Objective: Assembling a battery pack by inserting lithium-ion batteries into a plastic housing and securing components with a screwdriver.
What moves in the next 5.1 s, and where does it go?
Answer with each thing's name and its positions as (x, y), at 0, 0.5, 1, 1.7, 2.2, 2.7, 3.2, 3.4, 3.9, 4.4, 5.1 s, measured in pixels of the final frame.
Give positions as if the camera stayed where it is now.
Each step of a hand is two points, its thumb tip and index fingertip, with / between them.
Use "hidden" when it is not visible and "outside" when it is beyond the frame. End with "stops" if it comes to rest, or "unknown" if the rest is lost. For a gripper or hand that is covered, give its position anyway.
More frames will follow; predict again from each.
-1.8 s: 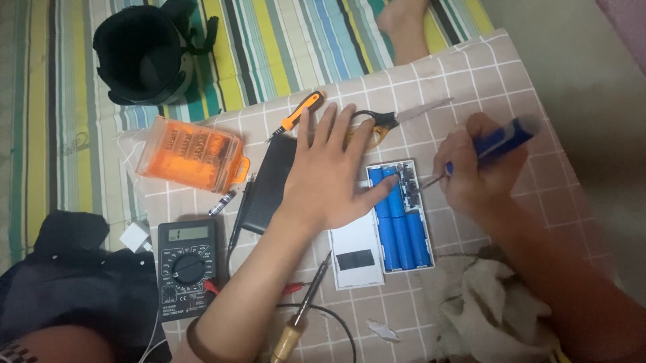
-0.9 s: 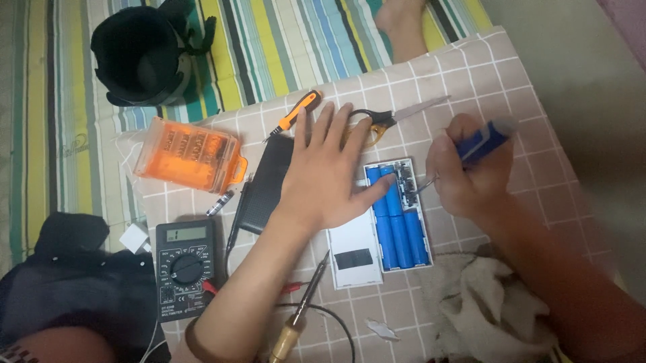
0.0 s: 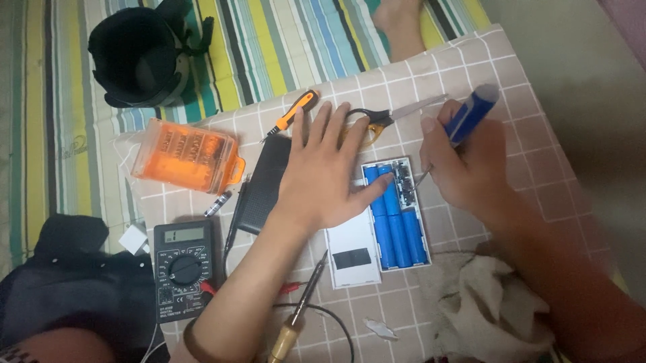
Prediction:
blue and gray screwdriver: (457, 131) (464, 129) (478, 131) (478, 137) (474, 142) (473, 143) (471, 154) (471, 154) (472, 144) (470, 138) (467, 141)
right hand: (421, 120)/(427, 145) (431, 111)/(432, 133) (448, 114)/(445, 125) (449, 119)/(452, 133) (441, 126)/(449, 134) (441, 126)/(449, 135) (440, 133)/(444, 146) (440, 132)/(446, 149) (438, 124)/(444, 135) (435, 120)/(439, 139) (428, 125)/(430, 143)

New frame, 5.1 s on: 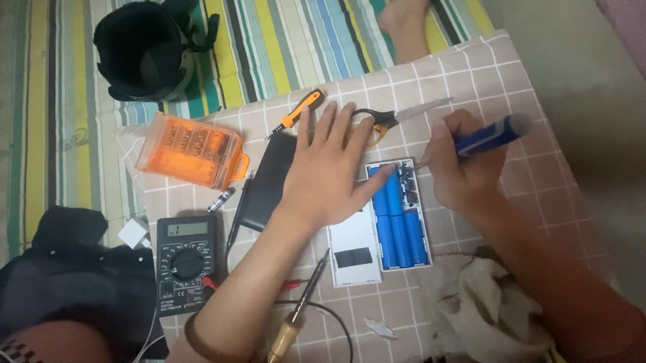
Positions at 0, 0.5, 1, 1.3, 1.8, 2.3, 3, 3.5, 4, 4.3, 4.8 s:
blue and gray screwdriver: (471, 144) (474, 150) (472, 148) (486, 145) (481, 151) (472, 152) (473, 146) (481, 144) stops
left hand: (392, 168)/(372, 118) (392, 169)/(371, 118) (401, 187)/(373, 119) (403, 198)/(374, 120) (400, 194)/(376, 119) (391, 173)/(374, 121) (386, 160)/(375, 120) stops
right hand: (433, 128)/(434, 145) (442, 131)/(441, 150) (436, 131)/(436, 146) (453, 129)/(449, 146) (451, 132)/(448, 148) (440, 135)/(440, 153) (437, 133)/(440, 150) (450, 131)/(449, 149) (446, 126)/(443, 153) stops

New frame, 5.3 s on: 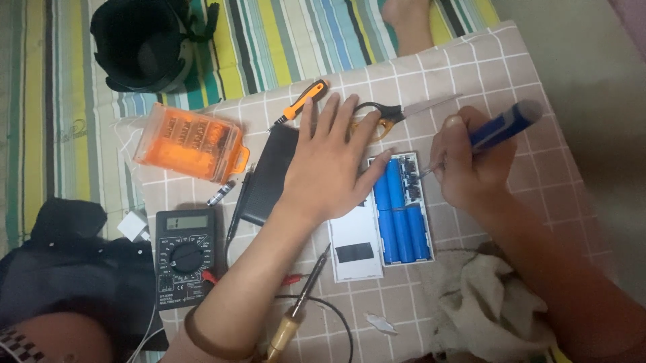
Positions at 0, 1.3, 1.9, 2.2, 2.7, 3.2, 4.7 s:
left hand: (389, 155)/(378, 112) (388, 154)/(378, 112) (390, 154)/(378, 112) (390, 154)/(378, 112) (390, 154)/(377, 113) (388, 154)/(377, 112) (411, 206)/(378, 113)
right hand: (447, 123)/(442, 152) (449, 124)/(442, 152) (440, 123)/(441, 152) (446, 123)/(444, 152) (457, 120)/(449, 143) (458, 127)/(448, 138) (451, 121)/(450, 135)

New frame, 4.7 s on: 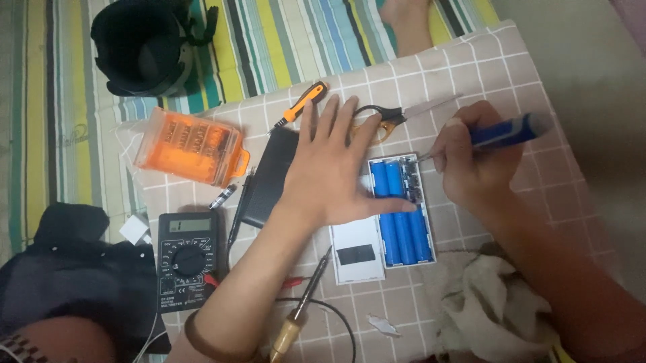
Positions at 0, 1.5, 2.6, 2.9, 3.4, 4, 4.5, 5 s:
right hand: (450, 123)/(450, 137) (449, 121)/(448, 138) (450, 122)/(449, 137) (449, 122)/(450, 140) (451, 122)/(449, 140) (450, 130)/(446, 148) (445, 132)/(446, 150) (433, 132)/(440, 148)

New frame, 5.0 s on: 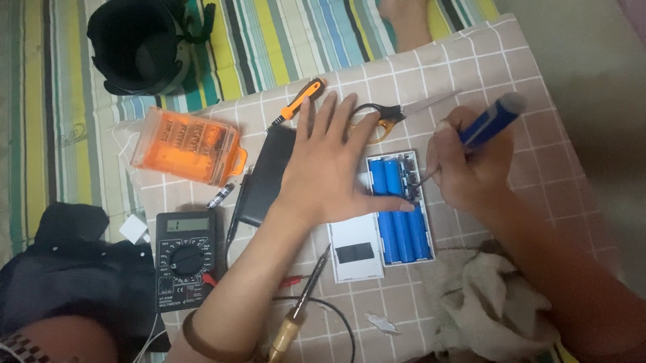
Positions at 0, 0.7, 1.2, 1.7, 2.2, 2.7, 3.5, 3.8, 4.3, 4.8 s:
blue and gray screwdriver: (469, 140) (460, 138) (453, 122) (465, 122) (457, 126) (456, 123) (470, 123) (468, 117) (457, 119) (480, 123)
left hand: (410, 208)/(376, 113) (407, 226)/(379, 113) stops
right hand: (432, 129)/(438, 145) (421, 128)/(428, 147) (425, 99)/(426, 135) (434, 103)/(432, 135) (426, 110)/(429, 140) (431, 106)/(427, 141) (440, 108)/(438, 141) (436, 100)/(432, 133) (432, 90)/(429, 133) (446, 104)/(447, 124)

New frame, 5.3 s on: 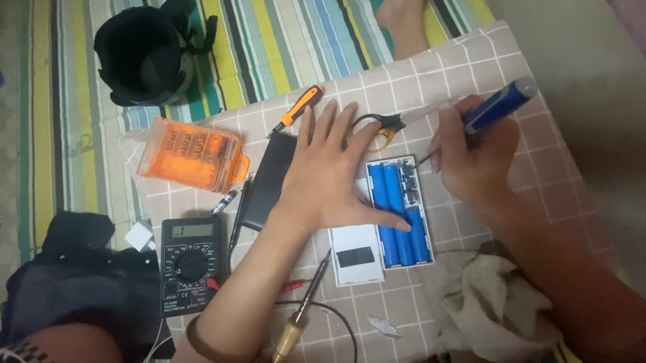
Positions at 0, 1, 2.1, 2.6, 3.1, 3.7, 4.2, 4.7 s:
blue and gray screwdriver: (474, 124) (473, 138) (443, 172) (468, 136) (483, 127) (479, 140) (474, 138) (473, 136)
left hand: (405, 231)/(378, 122) (405, 231)/(375, 121) (405, 228)/(378, 119) (406, 228)/(378, 119) (405, 227)/(379, 120) (402, 197)/(380, 121) stops
right hand: (440, 106)/(440, 129) (439, 122)/(448, 132) (409, 161)/(419, 166) (434, 120)/(434, 134) (452, 113)/(445, 129) (445, 125)/(443, 135) (437, 127)/(438, 136) (437, 123)/(438, 133)

